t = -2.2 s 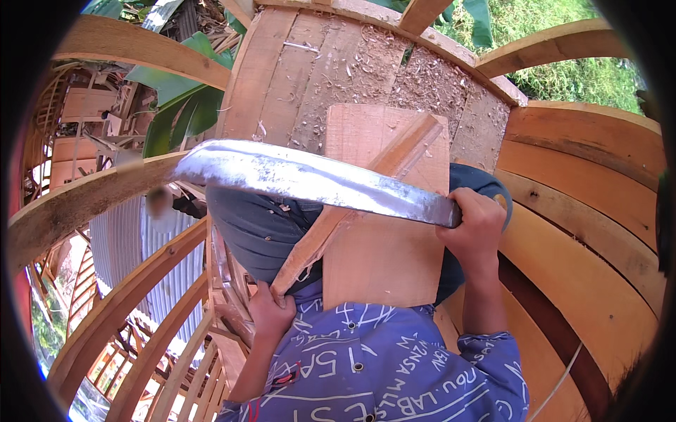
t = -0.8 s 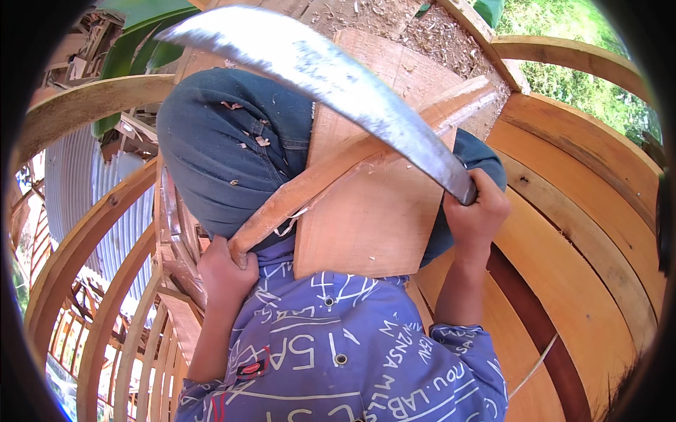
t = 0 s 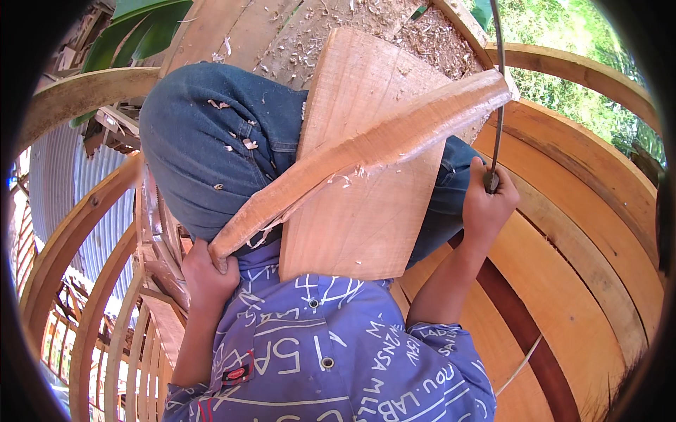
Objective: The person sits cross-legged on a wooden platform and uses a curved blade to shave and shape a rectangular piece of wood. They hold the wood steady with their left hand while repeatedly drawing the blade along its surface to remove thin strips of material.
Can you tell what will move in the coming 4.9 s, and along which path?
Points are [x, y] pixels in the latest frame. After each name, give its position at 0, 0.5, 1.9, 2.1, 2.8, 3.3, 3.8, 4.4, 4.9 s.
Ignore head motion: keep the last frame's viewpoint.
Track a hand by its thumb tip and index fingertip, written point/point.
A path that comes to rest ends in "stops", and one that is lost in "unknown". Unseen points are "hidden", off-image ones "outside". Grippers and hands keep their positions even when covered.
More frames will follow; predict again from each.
curved steel machete: [501, 63] [471, 84] [359, 92] [431, 49] [361, 71] [385, 75] [497, 72] [480, 77] [431, 60]
long carved wooden stick: [354, 154] [340, 140] [323, 139] [328, 137] [329, 136] [331, 149] [341, 142] [315, 125] [246, 100]
left hand: [225, 257]/[213, 250] [221, 255]/[208, 253] [222, 253]/[209, 254] [223, 253]/[210, 254] [221, 254]/[208, 254] [226, 254]/[211, 254] [225, 255]/[210, 254] [204, 265]/[205, 259] [170, 254]/[172, 248]
right hand: [476, 157]/[480, 173] [460, 158]/[469, 169] [467, 156]/[476, 163] [477, 161]/[484, 164] [461, 169]/[470, 165] [481, 170]/[488, 165] [491, 156]/[497, 179] [459, 156]/[466, 166] [438, 156]/[444, 147]

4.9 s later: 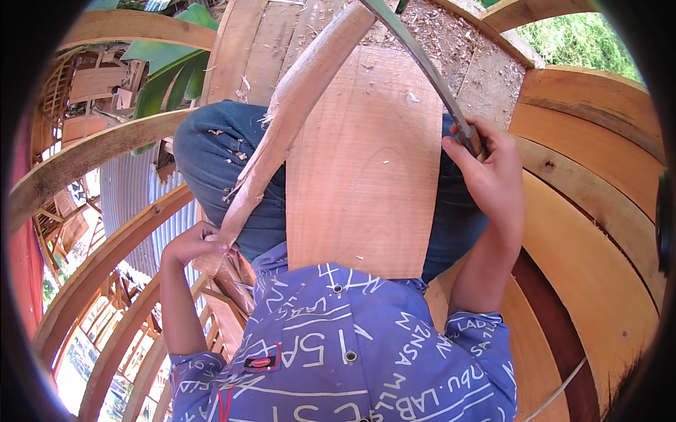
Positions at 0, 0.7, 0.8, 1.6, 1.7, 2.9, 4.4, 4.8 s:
curved steel machete: [414, 51] [397, 43] [372, 53] [306, 135] [312, 132] [324, 130] [342, 114] outside
long carved wooden stick: [285, 121] [322, 152] [315, 147] [354, 171] [357, 169] [348, 169] [362, 151] [354, 162]
left hand: [225, 248]/[230, 246] [277, 258]/[256, 255] [282, 260]/[264, 257] [310, 256]/[283, 259] [311, 256]/[284, 259] [310, 251]/[282, 258] [317, 243]/[292, 255] [323, 240]/[304, 251]
right hand: [447, 143]/[455, 133] [446, 153]/[456, 146] [435, 161]/[449, 157] [419, 135]/[428, 125] [430, 134]/[437, 123] [440, 122]/[445, 116] [453, 89]/[464, 91] [544, 88]/[557, 89]

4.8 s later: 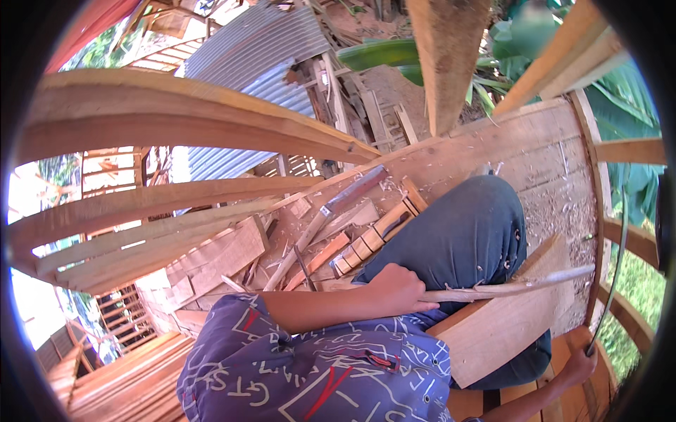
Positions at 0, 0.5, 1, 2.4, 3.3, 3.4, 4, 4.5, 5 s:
curved steel machete: [619, 269] [542, 242] [549, 235] [524, 249] [578, 263] [578, 251] [538, 262] [548, 260] [572, 249]
long carved wooden stick: [502, 290] [499, 285] [499, 283] [478, 248] [488, 220] [485, 218] [476, 234] [488, 215] [494, 222]
left hand: [432, 309]/[402, 297] [429, 307]/[396, 295] [430, 308]/[395, 293] [416, 291]/[383, 280] [423, 279]/[397, 265] [417, 277]/[387, 264] [413, 285]/[385, 269] [420, 270]/[391, 264] [444, 285]/[436, 262]
right hand: [588, 338]/[592, 343] [574, 304]/[574, 311] [569, 310]/[570, 315] [552, 301]/[555, 306] [564, 305]/[566, 307] [563, 306]/[566, 307] [553, 303]/[557, 305] [552, 297]/[555, 297] [553, 294]/[556, 295]

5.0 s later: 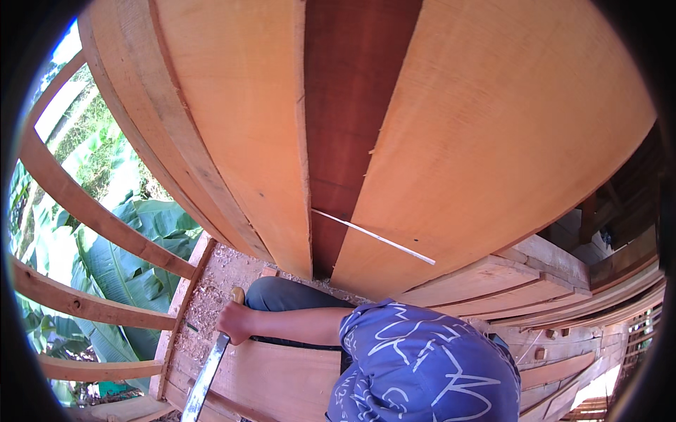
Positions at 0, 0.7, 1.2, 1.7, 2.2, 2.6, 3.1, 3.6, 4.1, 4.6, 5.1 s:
curved steel machete: [207, 375] [225, 384] [246, 405] [239, 408] [240, 411] [239, 410] [223, 398] [224, 398] [235, 404] [224, 398] [191, 374]
long carved wooden stick: [261, 416] [258, 411] [287, 404] [289, 411] [290, 417] [288, 414] [271, 412] [273, 414] [281, 416] [273, 415] [270, 412]
left hand: [314, 415]/[314, 420] [325, 418]/outside [337, 420]/outside outside outside outside outside outside outside outside outside
right hand: [234, 336]/[231, 330] [239, 338]/[238, 332] [228, 352]/[226, 347] [229, 359]/[227, 353] [230, 363]/[228, 359] [234, 363]/[230, 360] [225, 352]/[224, 347] [230, 354]/[228, 349] [226, 355]/[225, 350] [225, 351]/[224, 347] [216, 337]/[216, 334]

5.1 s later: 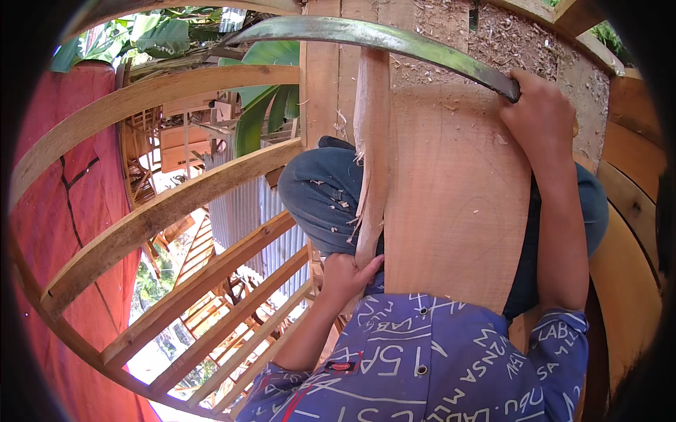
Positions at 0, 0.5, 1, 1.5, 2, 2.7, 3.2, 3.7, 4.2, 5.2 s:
curved steel machete: [396, 40] [374, 111] [377, 139] [386, 111] [386, 147] [383, 142] [393, 119] [393, 97] [397, 82] [511, 79]
long carved wooden stick: [374, 153] [375, 155] [376, 168] [384, 159] [393, 175] [385, 171] [382, 167] [383, 163] [379, 165] [370, 157]
left hand: [371, 261]/[362, 269] [373, 261]/[363, 269] [374, 261]/[364, 274] [373, 262]/[365, 271] [385, 262]/[362, 272] [382, 265]/[367, 274] [380, 264]/[367, 280] [377, 261]/[368, 279] [379, 264]/[367, 279] [373, 260]/[368, 274]
right hand: [502, 91]/[508, 90] [474, 121]/[480, 113] [476, 116]/[479, 106] [488, 114]/[490, 104] [482, 128]/[483, 112] [485, 120]/[484, 110] [494, 115]/[487, 92] [497, 124]/[486, 98] [515, 109]/[506, 79] [529, 96]/[527, 83]

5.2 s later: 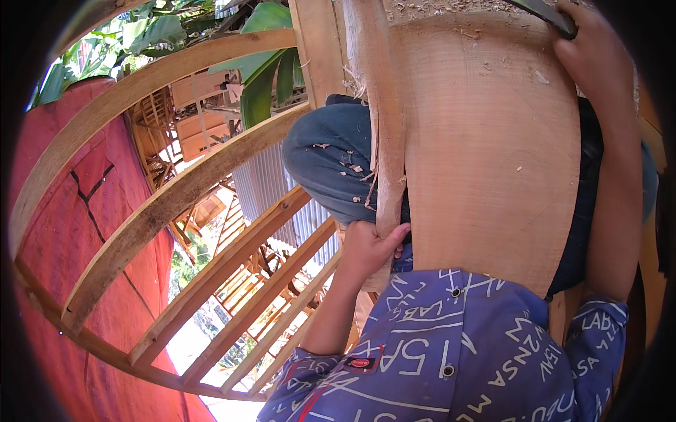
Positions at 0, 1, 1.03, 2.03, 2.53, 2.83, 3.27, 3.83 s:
curved steel machete: [541, 11] hidden outside hidden hidden [449, 43] [502, 7] [513, 1]
long carved wooden stick: [387, 111] [474, 127] [475, 126] [511, 118] [506, 116] [492, 107] [501, 107] [490, 96]
left hand: [400, 227]/[396, 243] [409, 233]/[402, 234] [409, 231]/[402, 233] [431, 220]/[426, 219] [431, 215]/[423, 222] [426, 221]/[419, 227] [429, 216]/[420, 227] [430, 212]/[423, 222]
right hand: [566, 31]/[560, 17] [595, 55]/[605, 54] [593, 64]/[603, 61] unknown

